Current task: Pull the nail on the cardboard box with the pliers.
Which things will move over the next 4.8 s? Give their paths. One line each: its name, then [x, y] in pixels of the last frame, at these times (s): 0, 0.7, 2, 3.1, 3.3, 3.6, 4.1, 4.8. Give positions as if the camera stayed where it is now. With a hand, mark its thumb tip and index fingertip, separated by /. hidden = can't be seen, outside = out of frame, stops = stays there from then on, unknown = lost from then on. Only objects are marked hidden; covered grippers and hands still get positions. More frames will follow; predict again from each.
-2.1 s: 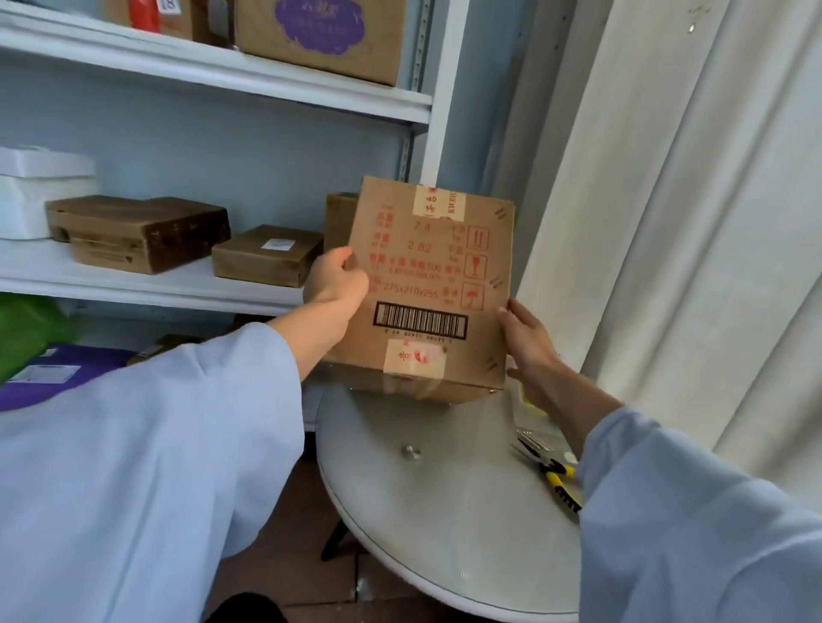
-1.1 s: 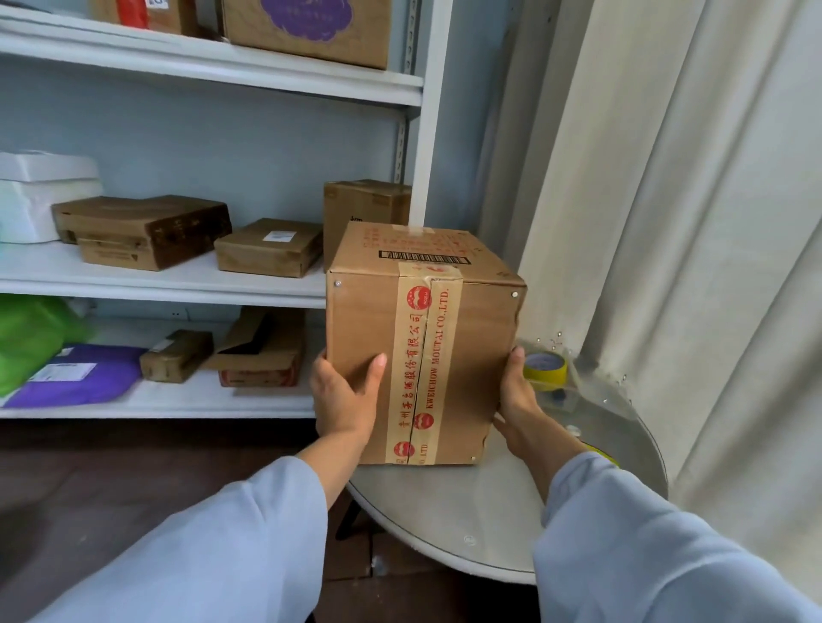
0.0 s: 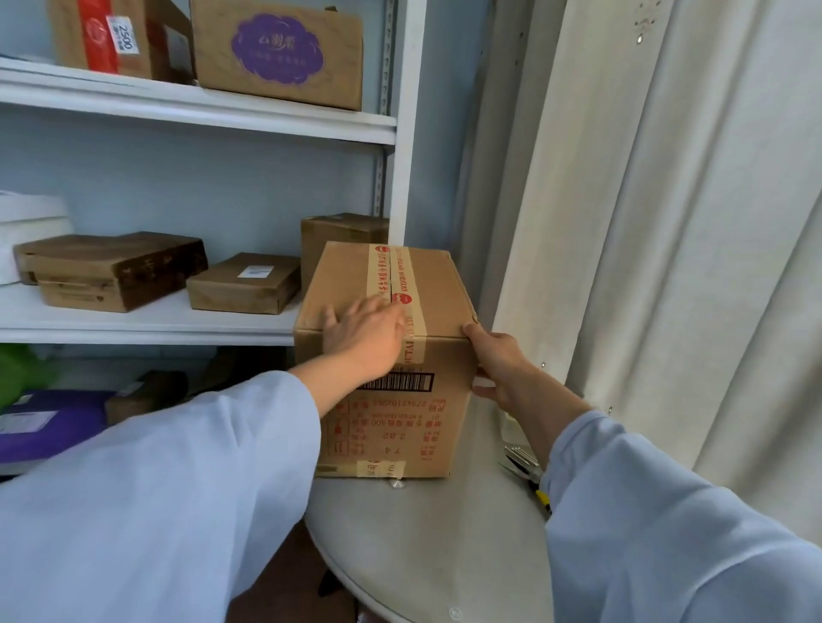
cardboard box with red print and tape: [388, 362] [416, 382] stops
yellow and black pliers: [534, 486] [534, 486] [557, 495] [630, 362] [605, 337] [538, 319] [462, 306] [451, 318]
silver nail: [484, 358] [493, 328] stops
left hand: [405, 319]/[400, 294] [431, 334]/[433, 300] [519, 442]/[541, 450] [579, 375]/[547, 322] [560, 368]/[519, 289] [501, 362]/[485, 275] [447, 332]/[440, 303] [433, 336]/[449, 293]
right hand: [464, 325]/[463, 340] [509, 326]/[486, 311] [533, 508]/[545, 483] [559, 322]/[551, 336] [531, 305]/[526, 316] [488, 291]/[482, 301] [475, 344]/[496, 318] [460, 355]/[495, 314]

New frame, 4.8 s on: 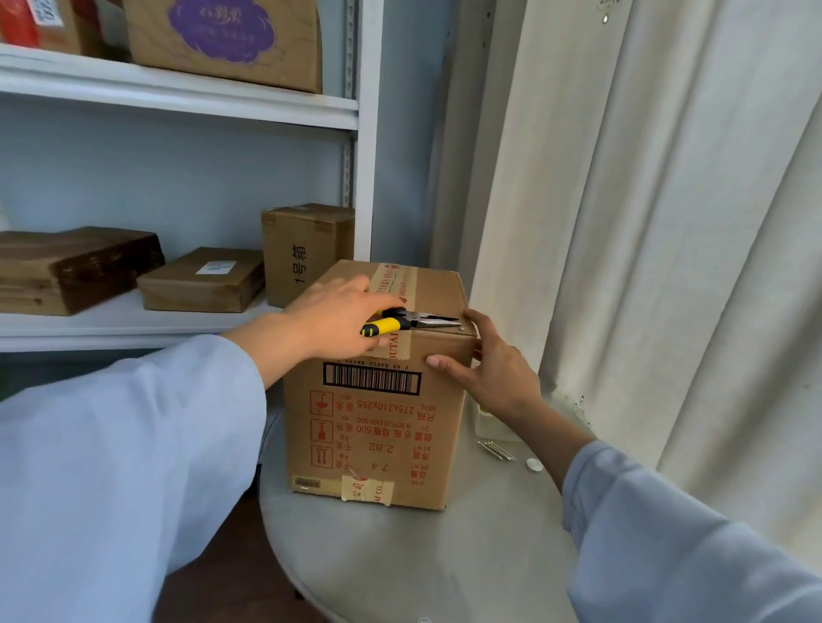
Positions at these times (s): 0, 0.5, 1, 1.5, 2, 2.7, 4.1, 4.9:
yellow and black pliers: [398, 321] [398, 323] [408, 320] [409, 331] [413, 345] [415, 338] [406, 329] [413, 344]
left hand: [396, 335]/[412, 288] [396, 335]/[410, 291] [403, 334]/[424, 290] [397, 343]/[417, 308] [404, 362]/[417, 310] [379, 349]/[415, 309] [389, 330]/[430, 288] [393, 352]/[415, 297]

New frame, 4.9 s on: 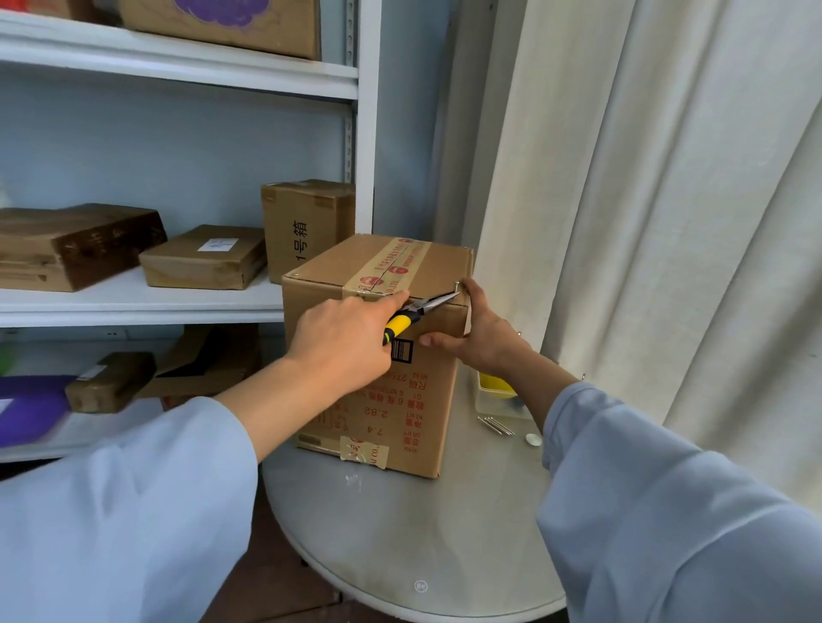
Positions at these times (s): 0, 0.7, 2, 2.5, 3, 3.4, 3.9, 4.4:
yellow and black pliers: [408, 315] [403, 306] [404, 312] [406, 306] [408, 296] [447, 292] [461, 397] [450, 427]
silver nail: [457, 289] [456, 288] [455, 287] [456, 281] [460, 276] [520, 282] [512, 370] [481, 438]
left hand: [388, 323]/[411, 267] [372, 308]/[411, 270] [375, 324]/[392, 275] [375, 315]/[381, 278] [377, 306]/[381, 271] [424, 306]/[424, 260] [440, 404]/[440, 380] [432, 435]/[430, 420]
right hand: [419, 336]/[463, 277] [417, 335]/[461, 277] [431, 313]/[453, 280] [431, 313]/[457, 280] [464, 259]/[464, 258] [536, 252]/[529, 259] [516, 386]/[517, 381] [491, 443]/[491, 442]

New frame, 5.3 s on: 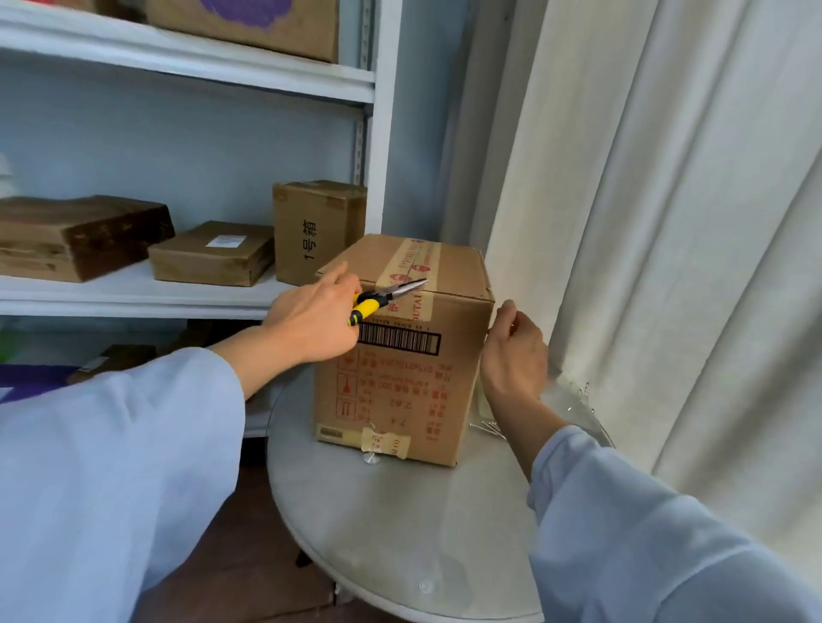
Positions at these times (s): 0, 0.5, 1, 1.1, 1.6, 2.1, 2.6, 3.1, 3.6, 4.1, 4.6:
cardboard box with red print and tape: [401, 349] [342, 348] [347, 343] [348, 344] [342, 346] [347, 341] stops
yellow and black pliers: [378, 299] [347, 256] [368, 269] [365, 279] [365, 289] [371, 288] [381, 313] [372, 295] [380, 305] [407, 305] [402, 297]
silver nail: [328, 289] [339, 301] [370, 300] [382, 300] [432, 300] [435, 299] [434, 293] [433, 295] [434, 291] [449, 285] [448, 286]
left hand: [354, 320]/[360, 286] [313, 279]/[331, 255] [338, 290]/[350, 263] [335, 294]/[355, 268] [331, 297]/[356, 287] [334, 289]/[363, 286] [353, 332]/[365, 303] [330, 295]/[362, 291] [342, 318]/[359, 298] [380, 322]/[389, 298] [366, 302]/[381, 284]
right hand: [518, 301]/[494, 323] [411, 282]/[447, 263] [332, 331]/[418, 268] [348, 333]/[421, 268] [397, 342]/[436, 276] [402, 340]/[438, 273] [401, 340]/[440, 273] [401, 339]/[440, 272] [396, 331]/[445, 269] [419, 328]/[450, 272] [415, 328]/[449, 272]

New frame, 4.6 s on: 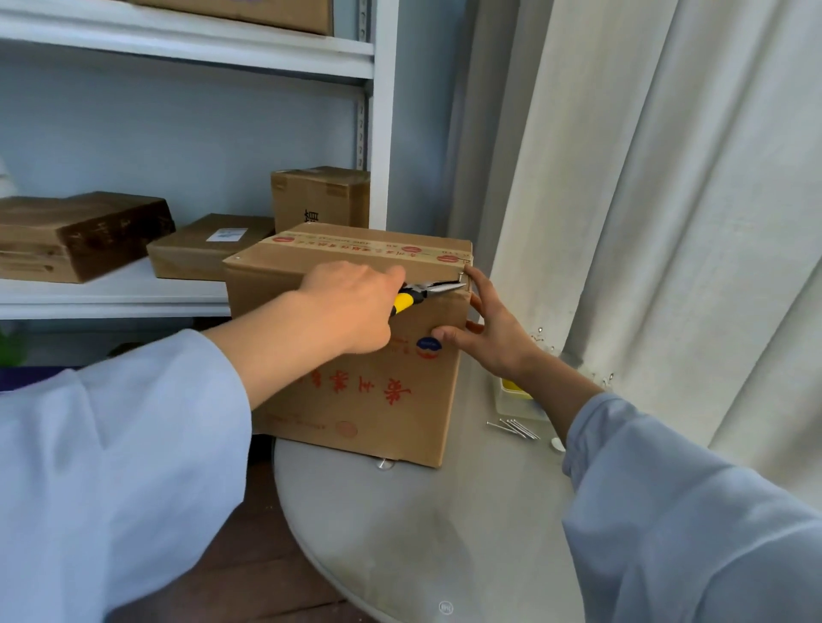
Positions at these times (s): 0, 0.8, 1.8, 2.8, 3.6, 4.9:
yellow and black pliers: [412, 295] [413, 294] [416, 302] [416, 296] [416, 286] [451, 479]
silver nail: [461, 279] [464, 277] [460, 273] [460, 272] [459, 264] [499, 438]
left hand: [373, 303]/[389, 282] [377, 304]/[394, 281] [385, 320]/[393, 298] [380, 312]/[388, 290] [384, 308]/[390, 285] [459, 482]/[447, 496]
right hand: [428, 328]/[463, 265] [431, 327]/[464, 265] [432, 328]/[466, 266] [428, 328]/[464, 266] [473, 292]/[473, 295] [515, 442]/[513, 444]

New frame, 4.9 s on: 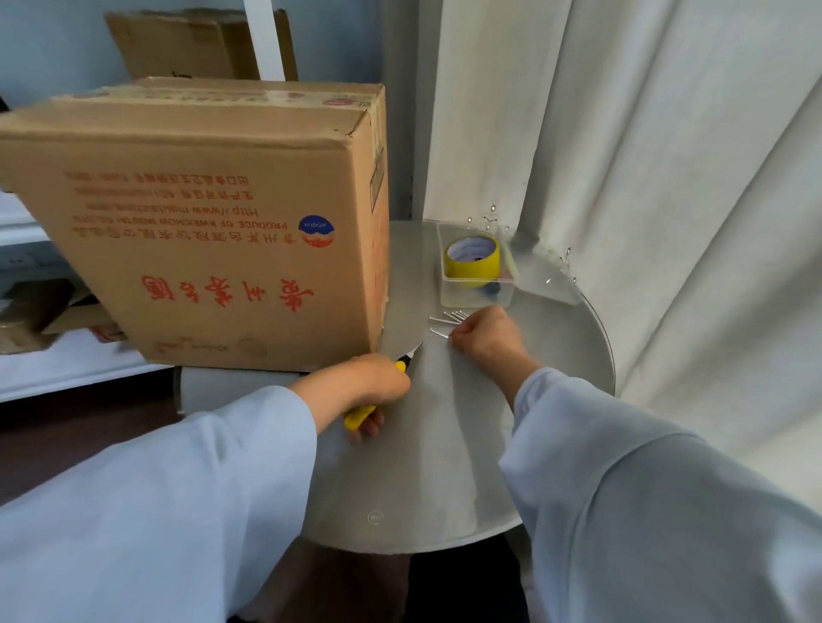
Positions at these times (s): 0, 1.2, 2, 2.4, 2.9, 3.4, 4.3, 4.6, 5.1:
cardboard box with red print and tape: [225, 225] [225, 225] [193, 215] [196, 220] [230, 216] [245, 231] [227, 248] stops
yellow and black pliers: [383, 385] [169, 111] [101, 105] [119, 76] [243, 138] [251, 104] [245, 151] [244, 129] [215, 152]
left hand: [391, 388]/[381, 403] [122, 167]/[109, 109] [80, 157]/[66, 133] [91, 138]/[83, 107] [194, 157]/[203, 100] [203, 130]/[209, 88] [195, 175]/[212, 102] [190, 164]/[204, 78] [149, 164]/[214, 120]
right hand: [458, 336]/[455, 338] [375, 164]/[370, 147] [250, 197]/[266, 105] [150, 191]/[198, 112] [259, 205]/[296, 116] [290, 207]/[338, 116] [292, 213]/[343, 122] [304, 204]/[349, 126] [296, 222]/[339, 118]

